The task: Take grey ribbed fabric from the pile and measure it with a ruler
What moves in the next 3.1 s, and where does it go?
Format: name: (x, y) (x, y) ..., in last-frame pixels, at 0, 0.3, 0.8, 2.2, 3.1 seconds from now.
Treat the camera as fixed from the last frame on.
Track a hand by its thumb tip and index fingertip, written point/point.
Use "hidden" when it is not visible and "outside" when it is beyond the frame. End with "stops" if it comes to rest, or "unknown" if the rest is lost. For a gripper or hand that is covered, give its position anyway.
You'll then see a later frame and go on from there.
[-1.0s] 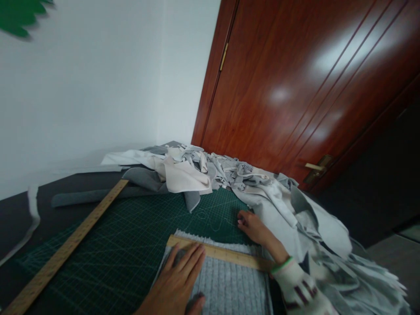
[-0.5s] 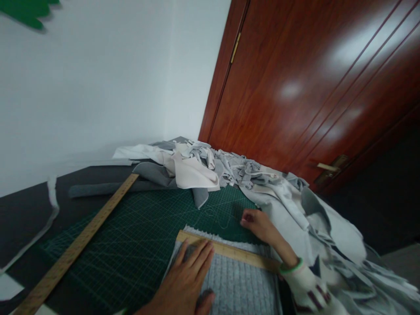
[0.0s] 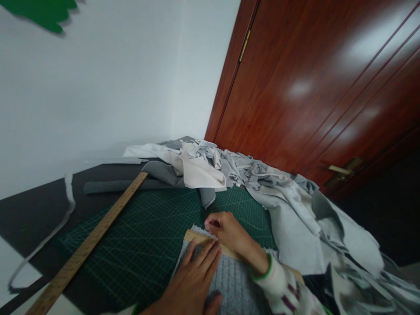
short wooden ruler: (228, 251) (223, 251) (199, 240) (232, 251) (237, 252)
pink tailor's chalk: (213, 224) (203, 228) (197, 230) hidden hidden
right hand: (208, 226)/(204, 234) (202, 228)/(202, 232) (199, 229)/(197, 236) (244, 244)/(239, 250) (275, 254)/(269, 261)

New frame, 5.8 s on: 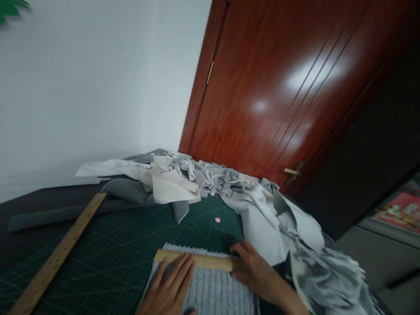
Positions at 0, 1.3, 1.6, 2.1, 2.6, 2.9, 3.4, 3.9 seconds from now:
grey ribbed fabric piece: (207, 287) (212, 286) (210, 298) (214, 312) (225, 313) (224, 311) (221, 295) (228, 305)
short wooden ruler: (205, 262) (238, 222) stops
left hand: (188, 307)/(196, 268) (191, 309)/(202, 269) (186, 289)/(186, 257) (172, 264)/(168, 275) (214, 204)/(210, 199) (214, 245)/(222, 228) outside/(237, 270) outside/(243, 285)
right hand: (239, 277)/(229, 259) (239, 260)/(235, 251) (247, 298)/(246, 297) (242, 311)/outside outside outside outside outside

